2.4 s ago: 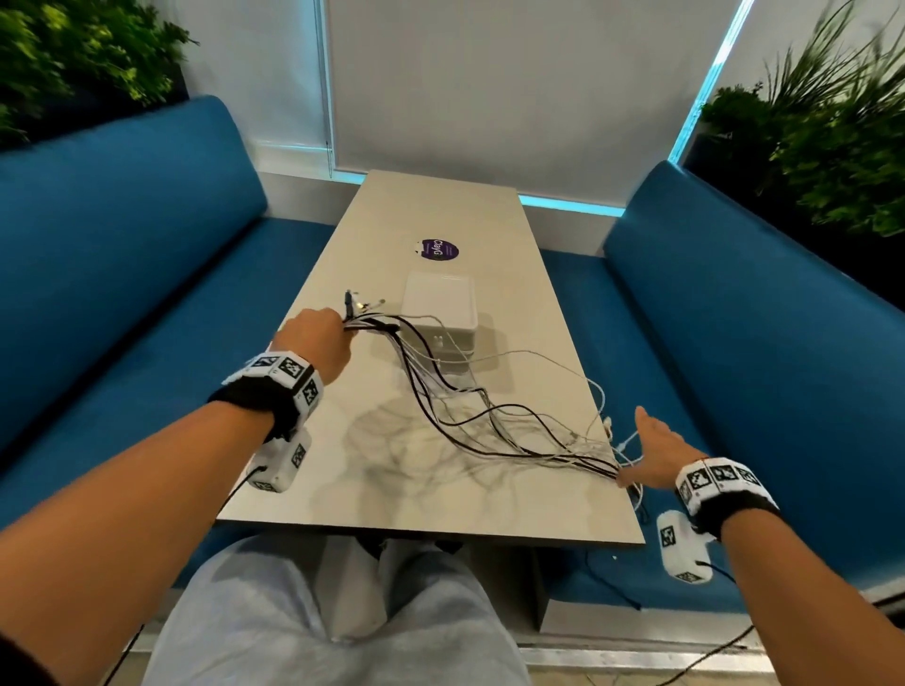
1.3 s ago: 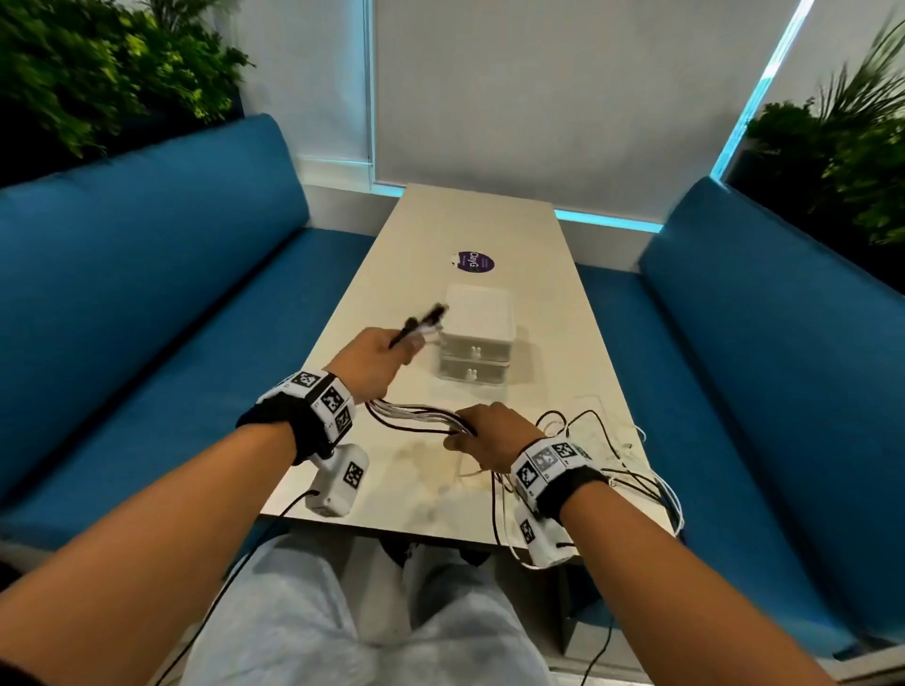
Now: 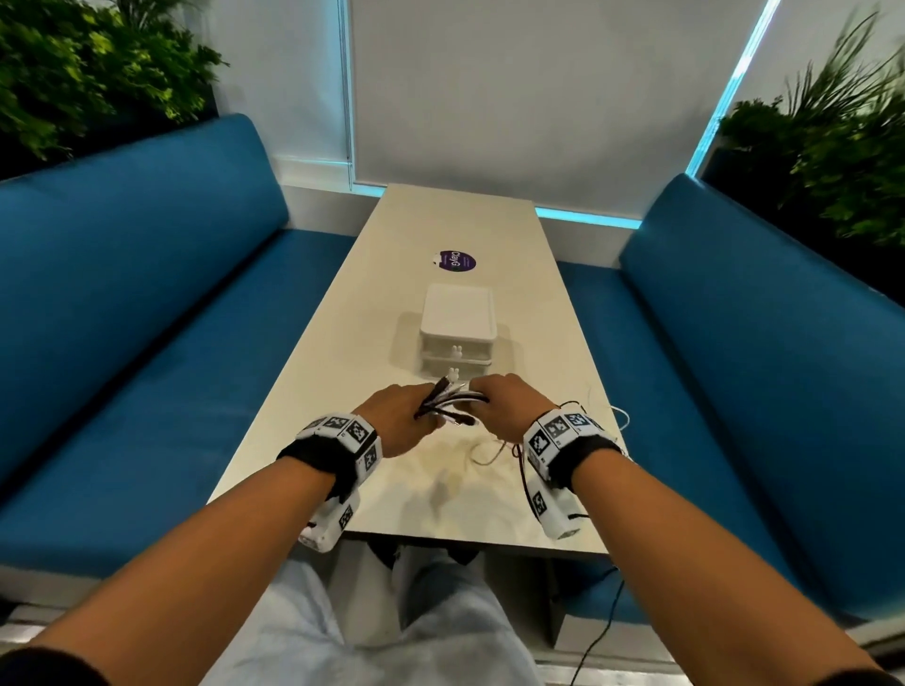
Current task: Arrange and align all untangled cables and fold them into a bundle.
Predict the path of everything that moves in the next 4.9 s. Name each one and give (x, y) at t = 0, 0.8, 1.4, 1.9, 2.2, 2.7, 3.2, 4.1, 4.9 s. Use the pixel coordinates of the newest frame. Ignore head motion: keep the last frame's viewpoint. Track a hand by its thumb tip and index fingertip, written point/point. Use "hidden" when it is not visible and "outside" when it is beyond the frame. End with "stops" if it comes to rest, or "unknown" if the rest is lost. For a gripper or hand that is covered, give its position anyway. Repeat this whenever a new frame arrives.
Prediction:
bundle of black and white cables: (451, 403) (452, 394) (438, 366) (426, 390) (433, 386) (390, 355) (416, 365) (475, 439) (438, 379)
left hand: (441, 417)/(441, 407) (434, 395)/(423, 395) (405, 354)/(387, 388) (438, 372)/(425, 407) (449, 399)/(440, 416) (405, 330)/(416, 350) (432, 358)/(416, 390) (447, 451)/(452, 447) (415, 397)/(413, 384)
right hand: (465, 405)/(473, 414) (454, 407)/(467, 408) (457, 418)/(472, 425) (433, 425)/(442, 425) (431, 444)/(438, 440) (454, 444)/(469, 455) (452, 444)/(469, 442) (498, 432)/(497, 435) (490, 422)/(497, 430)

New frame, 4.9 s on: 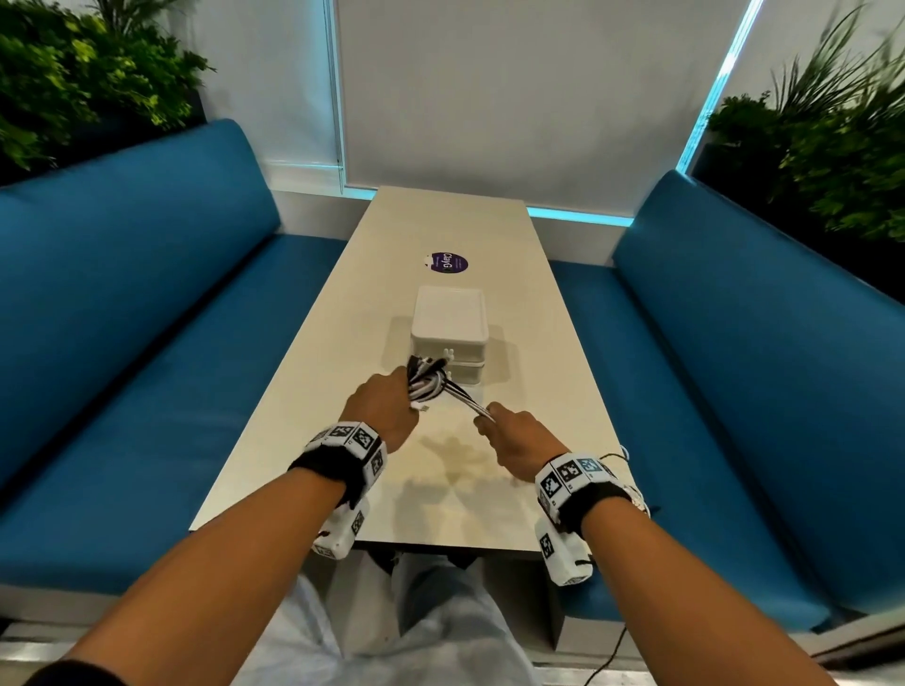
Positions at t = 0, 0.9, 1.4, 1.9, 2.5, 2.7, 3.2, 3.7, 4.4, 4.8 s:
bundle of black and white cables: (428, 382) (420, 388) (381, 369) (414, 365) (445, 423) (441, 427) (450, 415) (450, 412) (428, 382) (437, 402)
left hand: (405, 401)/(404, 387) (458, 392)/(428, 413) (396, 364)/(399, 378) (434, 369)/(421, 386) (448, 480)/(453, 438) (427, 471)/(434, 445) (431, 435)/(438, 421) (440, 438)/(434, 431) (443, 402)/(436, 406) (457, 420)/(453, 420)
right hand: (481, 424)/(489, 431) (449, 429)/(448, 434) (426, 450)/(439, 450) (425, 458)/(444, 460) (444, 472)/(445, 459) (443, 473)/(439, 456) (456, 441)/(459, 441) (452, 424)/(455, 422) (474, 425)/(462, 424) (463, 453)/(443, 428)

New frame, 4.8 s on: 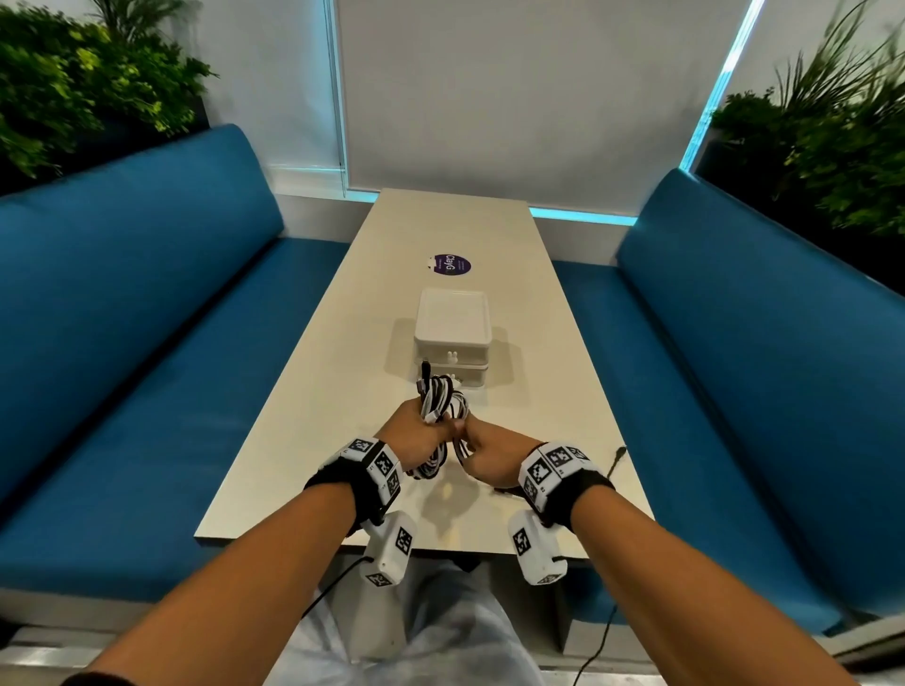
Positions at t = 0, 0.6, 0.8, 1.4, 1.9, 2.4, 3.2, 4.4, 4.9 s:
bundle of black and white cables: (441, 406) (445, 403) (442, 390) (441, 413) (456, 430) (450, 427) (425, 398) (434, 399) (452, 453)
left hand: (462, 424)/(458, 424) (461, 428)/(455, 418) (448, 416)/(443, 415) (459, 446)/(443, 437) (443, 484)/(442, 449) (455, 461)/(438, 441) (435, 421)/(423, 419) (442, 424)/(436, 423) (434, 476)/(435, 455)
right hand: (468, 457)/(448, 432) (452, 455)/(447, 430) (443, 466)/(448, 451) (441, 480)/(448, 484) (443, 480)/(442, 476) (441, 455)/(446, 461) (468, 436)/(475, 434) (448, 463)/(451, 470) (479, 469)/(458, 451)

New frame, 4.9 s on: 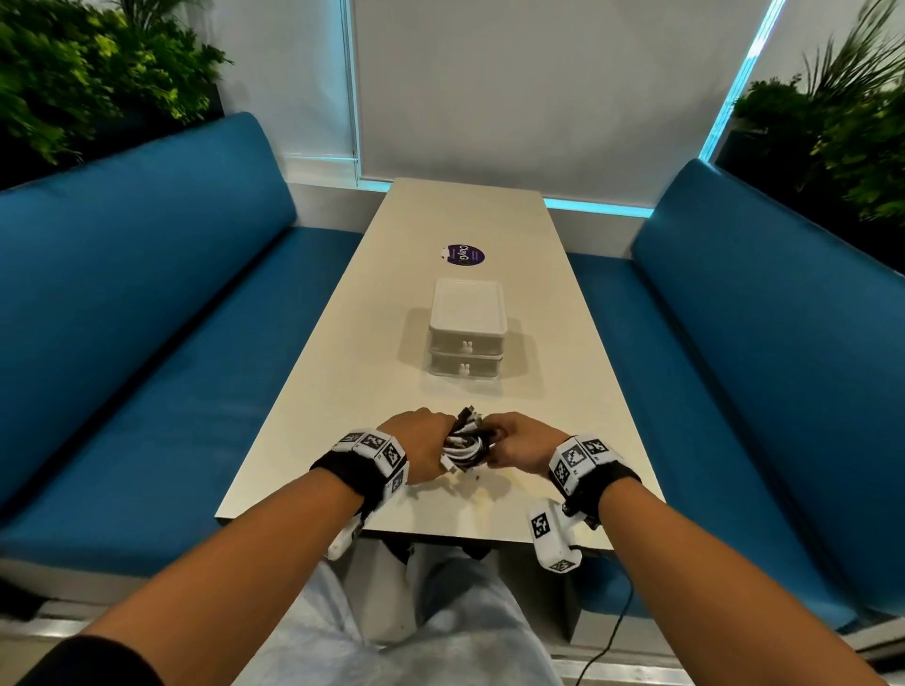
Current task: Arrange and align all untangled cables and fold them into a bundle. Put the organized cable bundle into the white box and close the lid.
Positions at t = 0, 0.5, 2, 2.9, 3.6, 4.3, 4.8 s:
bundle of black and white cables: (467, 441) (474, 461) (468, 426) (466, 414) (472, 369) (463, 333) (455, 369)
clear plastic lower drawer: (465, 366) (465, 366) (465, 366) (465, 366) (465, 366) (465, 366) (467, 404)
left hand: (448, 464)/(450, 443) (455, 453)/(465, 425) (450, 433)/(454, 414) (447, 418)/(452, 416) (470, 404)/(464, 380) (457, 386)/(442, 398) (463, 409)/(442, 413)
right hand: (493, 458)/(472, 440) (455, 493)/(460, 460) (467, 454)/(476, 430) (468, 418)/(477, 418) (493, 370)/(491, 362) (477, 341)/(482, 333) (472, 376)/(477, 365)

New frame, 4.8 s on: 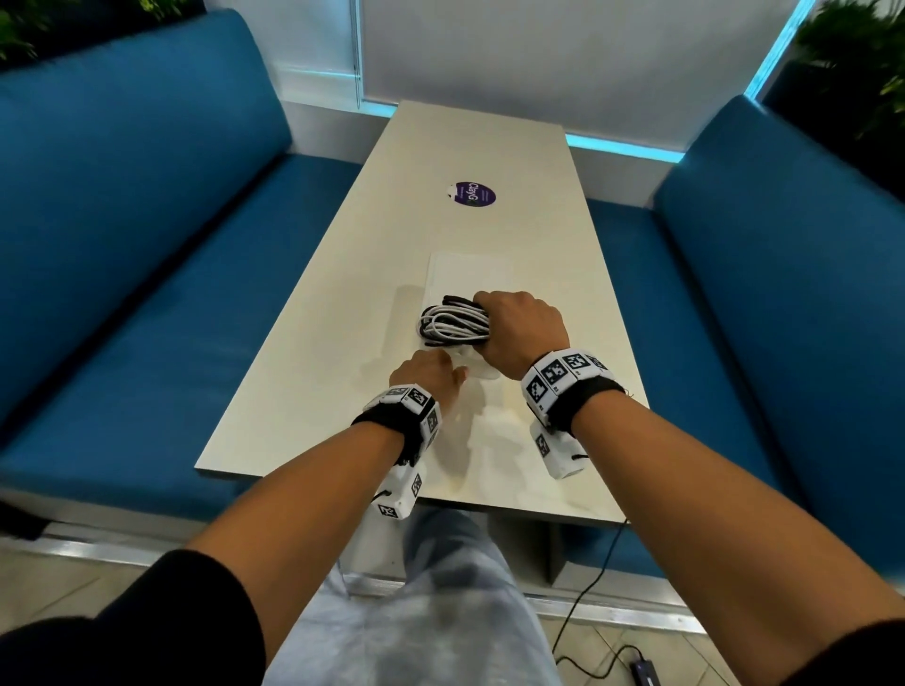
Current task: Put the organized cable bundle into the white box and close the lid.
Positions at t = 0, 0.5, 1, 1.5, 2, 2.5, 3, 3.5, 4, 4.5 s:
bundle of black and white cables: (457, 324) (457, 325) (456, 328) (468, 400) (455, 386) (454, 369) (457, 389) (457, 380) (463, 380) (468, 373)
white two-drawer plastic box: (470, 294) (470, 294) (470, 294) (468, 312) (469, 310) stops
clear plastic lower drawer: (468, 364) (464, 384) (460, 408) (452, 405) (452, 405) (452, 405) (452, 405) (452, 405) (461, 395) (467, 381)
left hand: (464, 366)/(440, 368) (435, 382)/(418, 401) (437, 415)/(416, 422) (430, 323)/(431, 296) (447, 374)/(443, 316) (448, 366)/(443, 314) (434, 374)/(441, 314) (432, 372)/(442, 313) (458, 393)/(440, 314) (460, 377)/(443, 312)
right hand: (475, 332)/(482, 320) (480, 337)/(484, 326) (482, 341)/(484, 330) (502, 395)/(503, 392) (465, 398)/(478, 393) (452, 389)/(462, 376) (475, 391)/(478, 391) (482, 376)/(482, 372) (471, 398)/(480, 372) (479, 371)/(505, 360)

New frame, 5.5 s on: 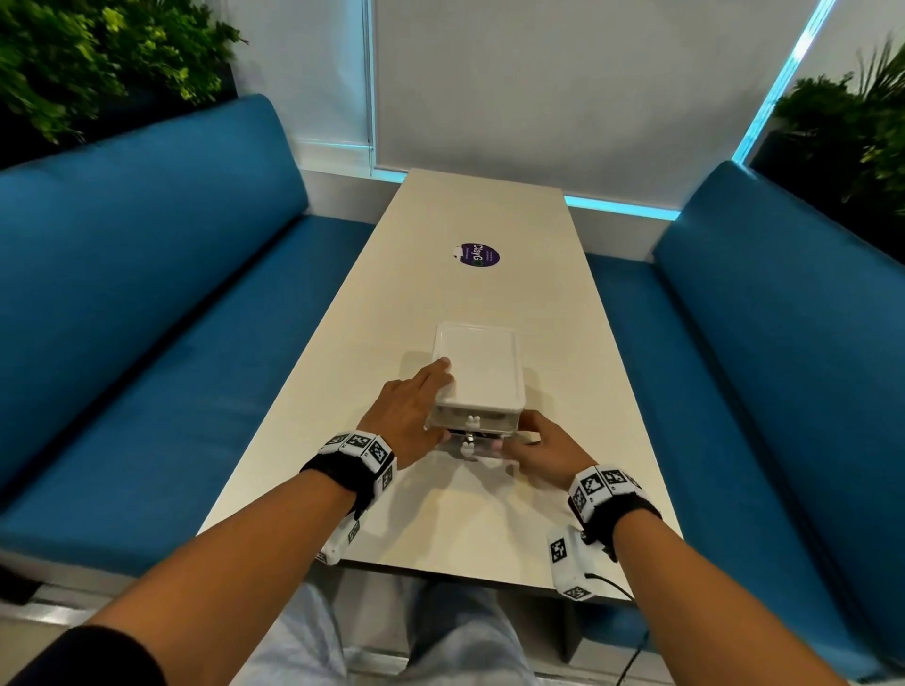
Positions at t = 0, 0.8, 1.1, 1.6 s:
left hand: (447, 432)/(449, 366) (448, 433)/(448, 367) (439, 421)/(437, 385) (428, 430)/(429, 410)
right hand: (494, 443)/(504, 419) (507, 435)/(510, 424) stops

